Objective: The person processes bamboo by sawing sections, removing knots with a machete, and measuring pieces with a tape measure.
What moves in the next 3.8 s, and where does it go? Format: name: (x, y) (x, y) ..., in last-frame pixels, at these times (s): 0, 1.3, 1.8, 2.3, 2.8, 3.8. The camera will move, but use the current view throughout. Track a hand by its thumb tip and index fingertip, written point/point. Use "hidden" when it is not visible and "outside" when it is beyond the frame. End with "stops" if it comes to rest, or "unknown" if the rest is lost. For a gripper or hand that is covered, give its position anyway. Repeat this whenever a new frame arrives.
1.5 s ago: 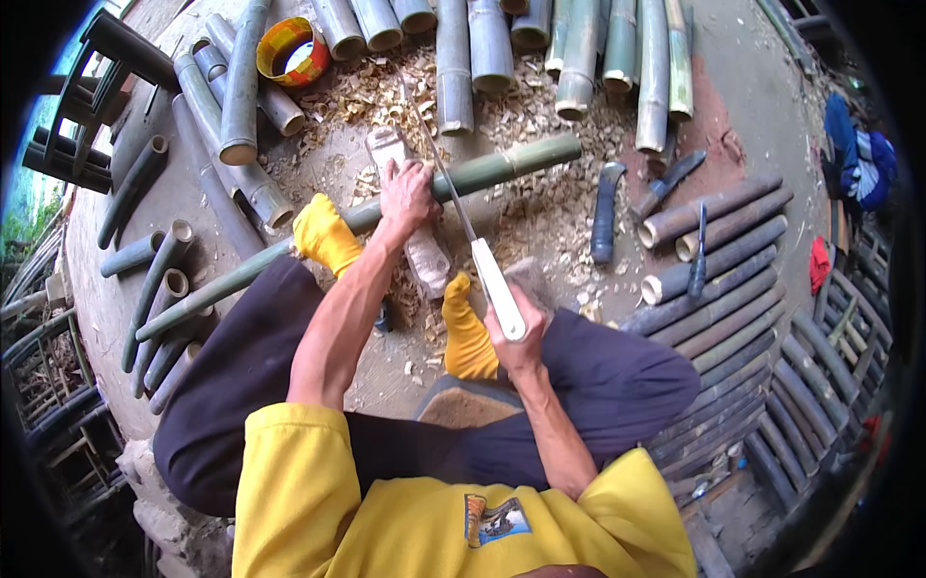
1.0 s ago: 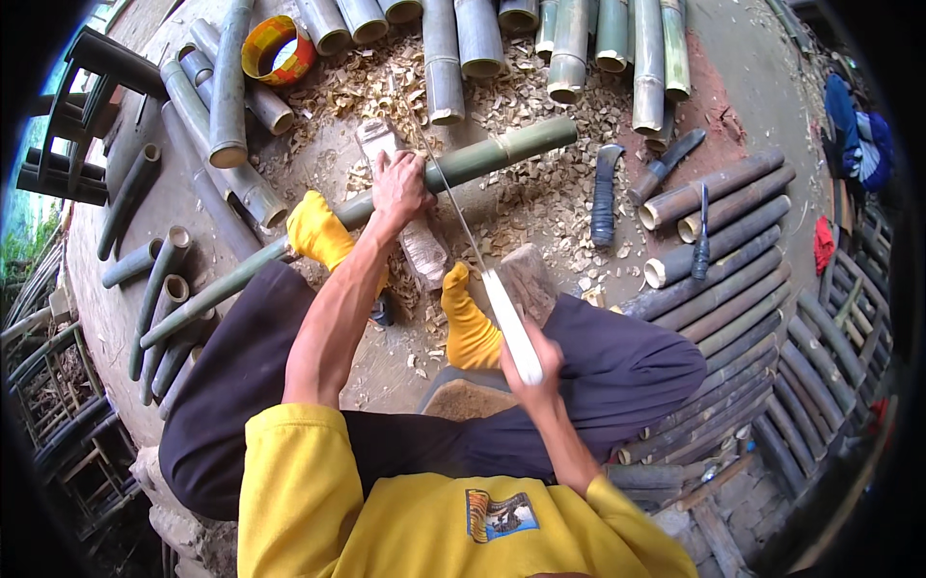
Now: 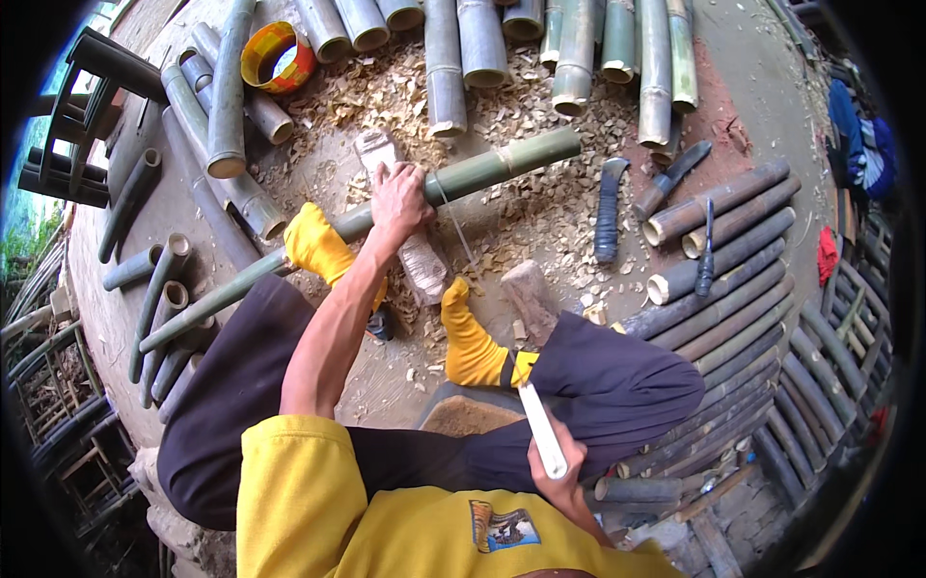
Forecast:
hand saw with white handle: (505, 335) (491, 306) (487, 299) (737, 336) (737, 360) hidden
long green bamboo pole: (284, 257) (285, 260) (278, 262) (248, 273) (238, 314) (253, 330)
left hand: (426, 211)/(419, 182) (425, 210)/(418, 181) (416, 209)/(412, 182) (413, 212)/(399, 154) (163, 257)/(155, 211) (238, 336)/(246, 335)
right hand: (540, 438)/(548, 405) (531, 403)/(537, 379) (514, 377)/(518, 355) (698, 378)/(707, 372) (699, 378)/(717, 361) (380, 270)/(345, 235)

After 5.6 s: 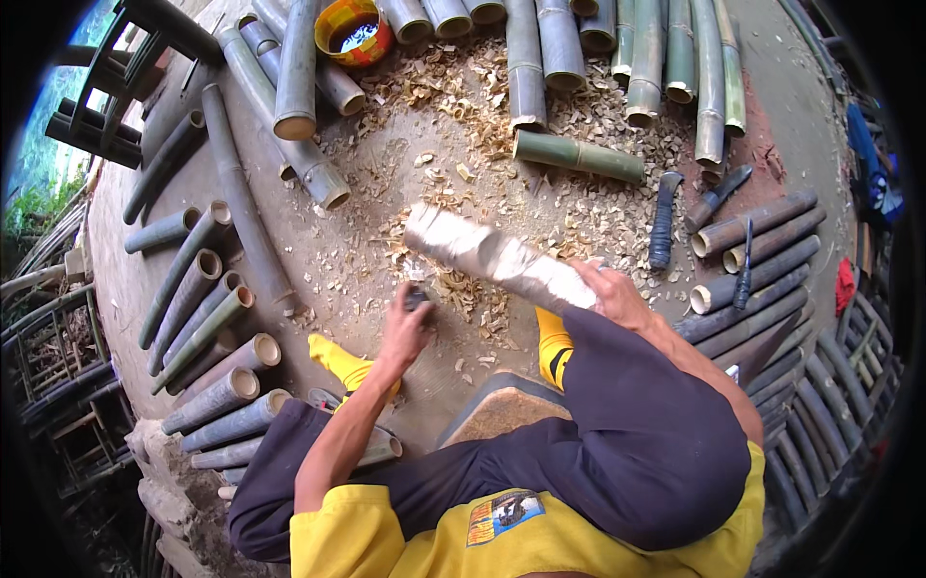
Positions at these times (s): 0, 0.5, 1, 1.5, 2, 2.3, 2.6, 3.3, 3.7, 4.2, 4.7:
short green bamboo section: (579, 156) (579, 156) (579, 156) (575, 161) (427, 73) (316, 196) (379, 209) (420, 179) (410, 193) (403, 202) (411, 200)
long notched wooden block: (499, 260) (420, 251) (461, 215) (452, 220) stops
black and orange tape measure: (415, 299) (255, 328) (595, 258) (642, 312) stops
machete with grey handle: (719, 197) (719, 197) (719, 197) (730, 185) (763, 232) (880, 212) (556, 185) (512, 185) (498, 185) (487, 164) (483, 203)
left hand: (428, 331)/(433, 306) (271, 345)/(264, 314) (535, 245)/(550, 197) (579, 186)/(583, 147) (433, 48)/(434, 31) (330, 190)/(326, 184) (387, 244)/(377, 230) (408, 185)/(389, 151) (362, 161)/(347, 154) (359, 182)/(343, 163) (367, 191)/(354, 161)
right hand: (568, 310)/(572, 264) (501, 242)/(470, 208) (587, 254)/(579, 235) (684, 208)/(708, 198) (748, 232)/(778, 229) (820, 279)/(827, 277) (524, 239)/(547, 224) (517, 272)/(537, 255) (501, 277)/(522, 259) (490, 260)/(511, 250) (492, 259)/(506, 249)

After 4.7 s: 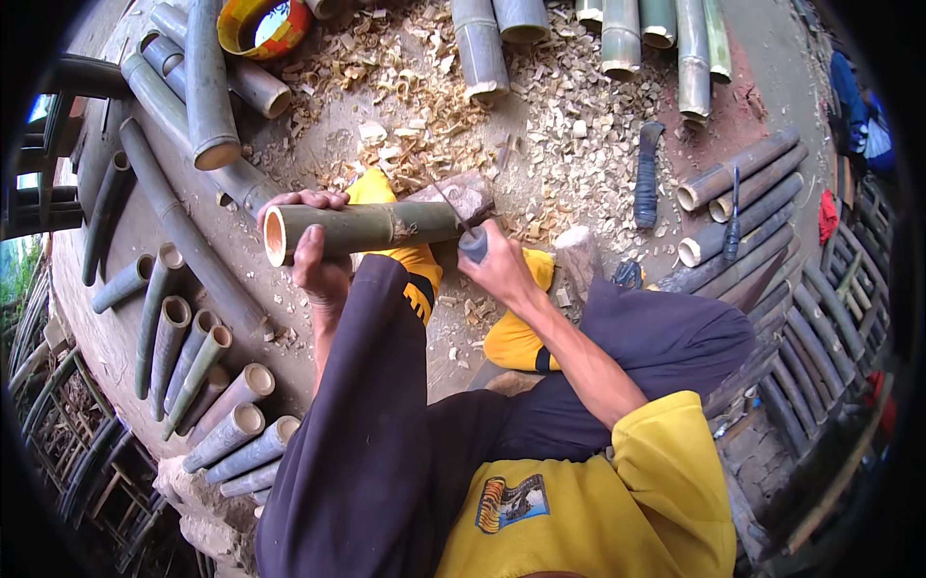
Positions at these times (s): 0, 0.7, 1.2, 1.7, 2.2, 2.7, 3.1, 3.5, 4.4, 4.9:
short green bamboo section: (365, 228) (364, 231) (373, 226) (359, 231) (366, 219) (370, 222) (363, 206) (361, 213) (368, 219) (378, 214)
machete with grey handle: (446, 199) (459, 137) (448, 174) (434, 157) (511, 122) (439, 173) (435, 176) (448, 162) (469, 127) (475, 188)
left hand: (312, 232)/(289, 194) (305, 217)/(286, 196) (321, 225)/(293, 190) (319, 252)/(295, 204) (304, 211)/(280, 191) (321, 228)/(297, 189) (282, 193)/(273, 163) (292, 209)/(271, 193) (295, 205)/(275, 193) (314, 227)/(288, 192)
right hand: (465, 252)/(477, 237) (469, 265)/(499, 241) (464, 246)/(485, 231) (468, 253)/(489, 233) (484, 254)/(507, 233) (473, 251)/(489, 237) (471, 248)/(488, 232) (471, 242)/(489, 228) (473, 256)/(500, 235) (470, 248)/(488, 230)

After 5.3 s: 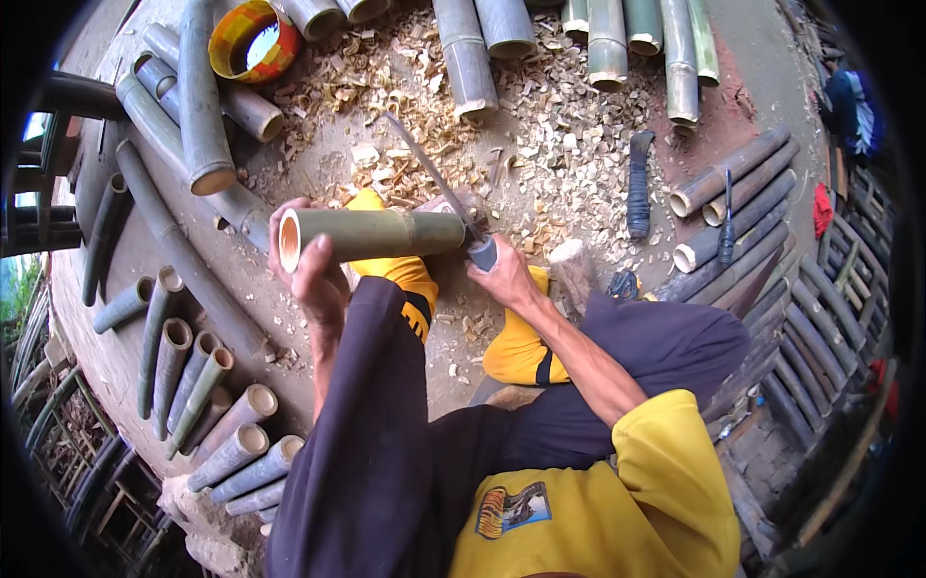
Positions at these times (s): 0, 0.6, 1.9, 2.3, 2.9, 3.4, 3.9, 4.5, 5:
short green bamboo section: (375, 236) (366, 252) (417, 279) (425, 282) (416, 276) (425, 272) (382, 197) (336, 244) (363, 228)
machete with grey handle: (440, 185) (465, 147) (471, 158) (571, 167) (439, 193) (439, 200) (535, 159) (464, 185) (430, 183)
left hand: (309, 242)/(286, 201) (304, 272)/(274, 242) (424, 311)/(385, 261) (442, 320)/(399, 259) (436, 306)/(384, 250) (434, 304)/(390, 242) (374, 206)/(380, 198) (263, 236)/(237, 211) (310, 195)/(283, 189)
right hand: (470, 263)/(485, 247) (473, 271)/(494, 251) (474, 327)/(499, 284) (477, 317)/(501, 289) (469, 310)/(488, 285) (469, 304)/(488, 281) (520, 279)/(534, 270) (484, 285)/(503, 260) (460, 271)/(482, 253)

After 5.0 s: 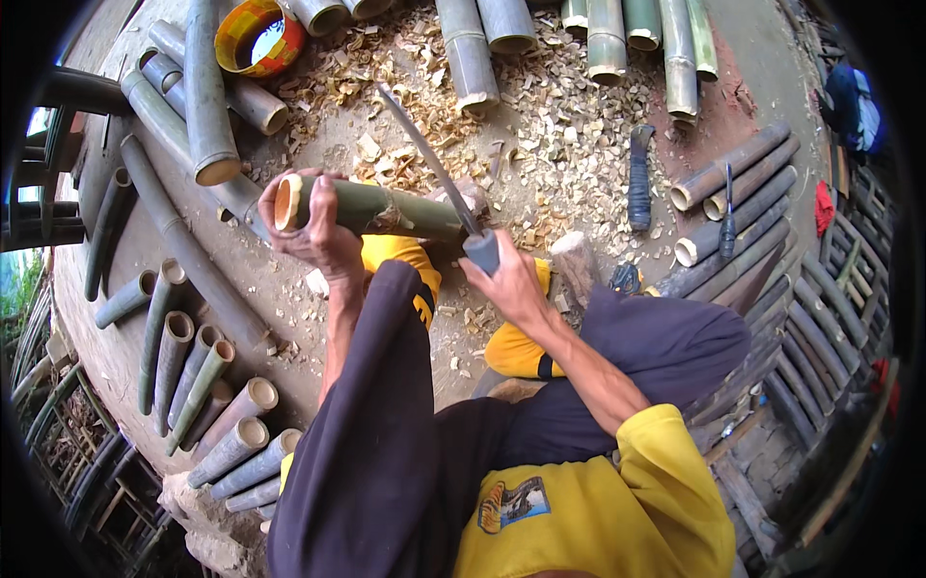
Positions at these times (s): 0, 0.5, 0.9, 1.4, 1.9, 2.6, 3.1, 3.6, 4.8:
machete with grey handle: (440, 172) (521, 136) (449, 197) (457, 169) (462, 131) (456, 159) (495, 124) (440, 172) (439, 183)
left hand: (322, 176)/(295, 170) (319, 188)/(297, 167) (318, 195)/(297, 163) (302, 189)/(281, 174) (327, 199)/(293, 175) (296, 185)/(267, 169) (307, 216)/(287, 191) (321, 189)/(288, 168) (297, 210)/(275, 186)

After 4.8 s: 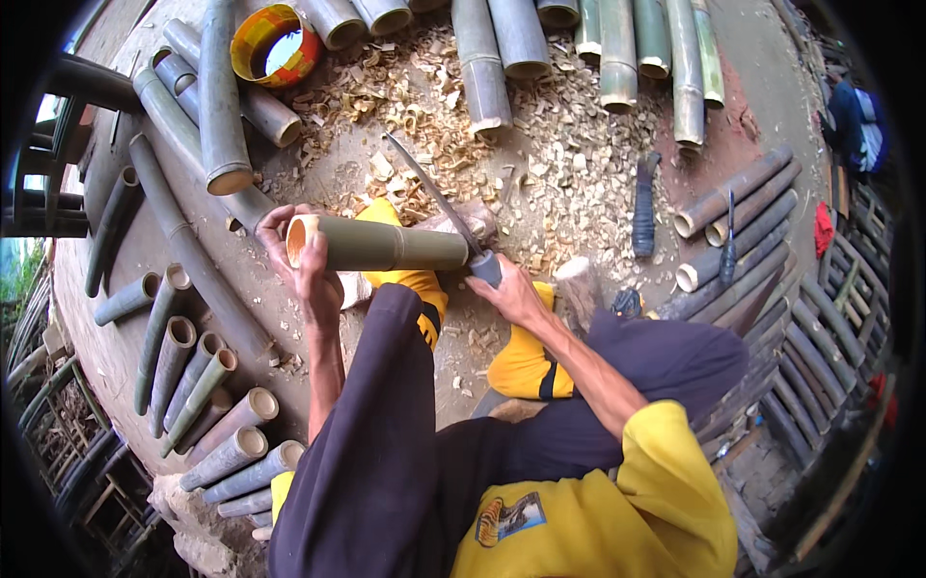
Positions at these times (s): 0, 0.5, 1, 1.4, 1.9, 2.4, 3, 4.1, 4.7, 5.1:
short green bamboo section: (380, 247) (374, 238) (384, 252) (383, 255) (378, 267) (390, 269) (389, 249) (419, 257) (432, 266) (414, 276)
machete with grey handle: (443, 202) (516, 148) (476, 217) (439, 192) (447, 189) (479, 226) (499, 146) (550, 156) (455, 196) (502, 175)
left hand: (306, 229)/(283, 203) (304, 239)/(290, 214) (327, 275)/(311, 242) (335, 285)/(315, 253) (336, 312)/(319, 273) (347, 329)/(338, 281) (325, 273)/(311, 251) (413, 284)/(360, 244) (443, 293)/(396, 252) (383, 307)/(381, 283)
right hand: (470, 275)/(485, 261) (478, 282)/(507, 252) (473, 267)/(494, 251) (468, 270)/(486, 254) (473, 266)/(489, 253) (477, 278)/(490, 262) (478, 273)/(500, 253) (484, 322)/(507, 285) (487, 309)/(503, 280) (519, 329)/(534, 301)

